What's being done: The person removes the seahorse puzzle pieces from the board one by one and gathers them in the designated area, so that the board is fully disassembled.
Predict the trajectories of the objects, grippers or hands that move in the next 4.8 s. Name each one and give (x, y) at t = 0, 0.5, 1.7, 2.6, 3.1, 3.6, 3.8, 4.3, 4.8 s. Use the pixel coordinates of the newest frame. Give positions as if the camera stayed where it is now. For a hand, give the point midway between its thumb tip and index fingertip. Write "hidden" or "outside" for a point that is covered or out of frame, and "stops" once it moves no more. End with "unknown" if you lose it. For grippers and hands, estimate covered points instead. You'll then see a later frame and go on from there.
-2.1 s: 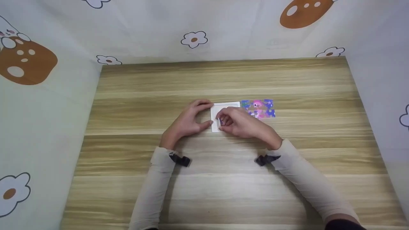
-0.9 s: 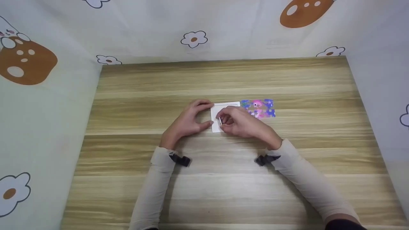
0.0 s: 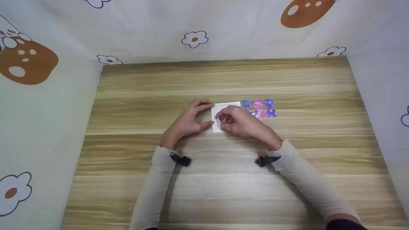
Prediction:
blue and beige puzzle piece: (220, 122) (221, 122) (224, 115) (243, 120) (249, 125) stops
right hand: (217, 125) (214, 127) (220, 119) (240, 123) (245, 129) (246, 130) (246, 130) (242, 126) (226, 125)

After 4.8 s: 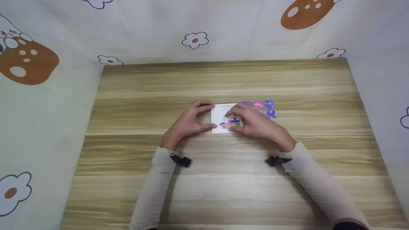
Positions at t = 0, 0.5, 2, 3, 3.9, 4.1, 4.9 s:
pink seahorse tail puzzle piece: (227, 125) (227, 125) (228, 125) (235, 123) (260, 126) (261, 126) hidden
right hand: (226, 126) (222, 128) (225, 127) (231, 126) (258, 130) (259, 130) (249, 127)

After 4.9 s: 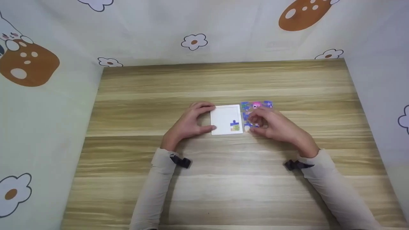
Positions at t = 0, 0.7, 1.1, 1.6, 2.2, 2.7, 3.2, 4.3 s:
blue and green puzzle piece: (235, 127) (235, 126) (235, 125) (234, 125) (237, 125) (248, 124) (260, 124) (271, 126)
right hand: (248, 128) (228, 129) (228, 129) (228, 130) (231, 128) (244, 127) (256, 127) (267, 129)

